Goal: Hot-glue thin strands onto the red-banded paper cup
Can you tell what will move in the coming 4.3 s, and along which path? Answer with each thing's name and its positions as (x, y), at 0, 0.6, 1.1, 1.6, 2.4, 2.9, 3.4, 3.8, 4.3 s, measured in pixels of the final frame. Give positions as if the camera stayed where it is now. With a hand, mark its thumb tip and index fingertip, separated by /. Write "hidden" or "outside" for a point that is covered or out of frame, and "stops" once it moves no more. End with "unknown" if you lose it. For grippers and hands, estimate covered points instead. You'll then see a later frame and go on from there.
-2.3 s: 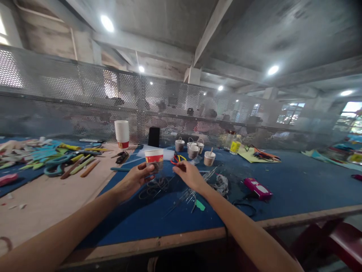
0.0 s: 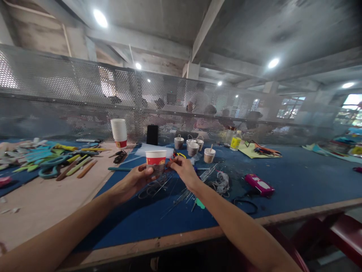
right hand: (166, 162)/(170, 165) (166, 163)/(170, 166) (166, 164)/(169, 168) (168, 164)/(171, 167) (166, 165)/(168, 168) (166, 166)/(168, 168) (166, 162)/(167, 167) (161, 168)/(167, 164) (167, 163)/(167, 164)

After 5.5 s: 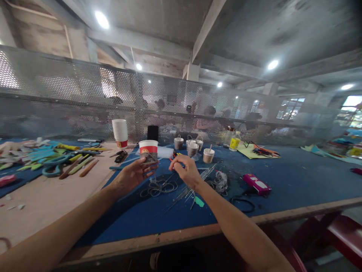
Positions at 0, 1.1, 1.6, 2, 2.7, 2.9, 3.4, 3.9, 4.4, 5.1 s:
blue hot glue gun: hidden (188, 150) (184, 149) (179, 152) (175, 161) (174, 162) stops
left hand: (147, 160)/(152, 158) (150, 163)/(151, 159) (152, 164)/(153, 157) (153, 163)/(148, 164) stops
right hand: (174, 163)/(171, 171) (187, 150)/(190, 155) (179, 156)/(178, 160) (175, 161)/(175, 167) (171, 168)/(173, 169) (171, 169)/(173, 171) (172, 170)/(174, 168) (173, 170)/(175, 169) (174, 170)/(177, 169) (174, 169)/(178, 168)

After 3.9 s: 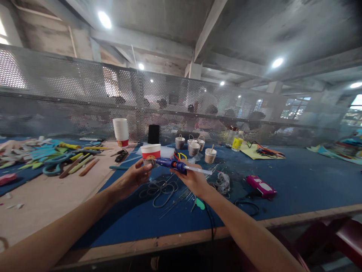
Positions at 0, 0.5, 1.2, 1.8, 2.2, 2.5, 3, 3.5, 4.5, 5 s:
blue hot glue gun: (174, 165) (174, 165) (174, 164) (174, 164) (174, 164) (175, 164) (175, 164) (175, 163) (177, 161) (183, 152)
right hand: (173, 171)/(176, 170) (174, 170)/(177, 169) (175, 170)/(179, 169) (175, 170)/(179, 168) (176, 169)/(179, 168) (176, 169)/(180, 168) (176, 169)/(179, 168) (177, 169)/(180, 168) (179, 167)/(181, 166) (177, 159)/(181, 167)

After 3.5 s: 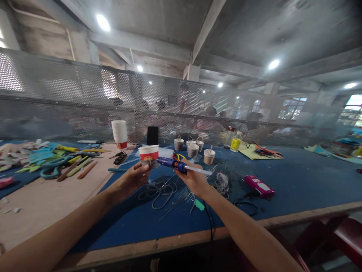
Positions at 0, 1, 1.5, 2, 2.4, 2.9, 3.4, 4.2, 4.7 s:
blue hot glue gun: (174, 164) (176, 162) (182, 153) (182, 159) (181, 167) (184, 170) hidden hidden hidden
left hand: (150, 167)/(149, 167) (148, 166)/(149, 165) (149, 166)/(149, 166) (151, 166)/(149, 166) (152, 168)/(149, 164) (153, 166)/(152, 159) (154, 167)/(154, 160) stops
right hand: (176, 170)/(179, 169) (178, 169)/(180, 168) (176, 161)/(180, 168) (181, 162)/(185, 169) (182, 170)/(189, 175) (149, 177)/(151, 169) (161, 162)/(163, 166) (165, 161)/(167, 164) (165, 161)/(166, 165)

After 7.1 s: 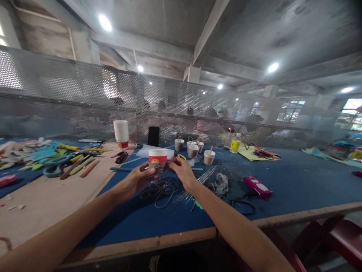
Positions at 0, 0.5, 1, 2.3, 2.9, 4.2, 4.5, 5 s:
left hand: (157, 168)/(161, 162) (157, 167)/(160, 163) (160, 168)/(160, 166) (157, 168)/(161, 165) (156, 166)/(161, 164) (154, 164)/(150, 165) stops
right hand: (167, 163)/(169, 165) (169, 162)/(170, 165) (165, 164)/(167, 168) (165, 164)/(166, 168) (165, 163)/(166, 166) (185, 163)/(183, 167) (185, 166)/(184, 170) (184, 170)/(186, 171)

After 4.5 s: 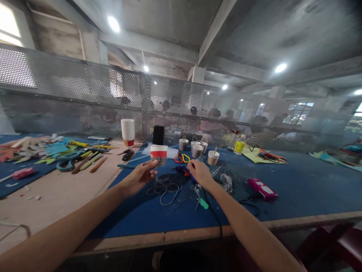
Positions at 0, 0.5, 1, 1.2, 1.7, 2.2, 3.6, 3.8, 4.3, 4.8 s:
blue hot glue gun: (186, 171) (186, 171) (187, 170) (187, 170) (192, 147) (188, 154) (180, 164) stops
right hand: (189, 165)/(188, 169) (188, 170)/(190, 171) (188, 174)/(195, 174) (189, 174)/(195, 177) (193, 154)/(195, 154) (183, 161)/(183, 161) (176, 171)/(177, 171) (176, 170)/(179, 174) (175, 172)/(176, 168) (175, 172)/(178, 168)

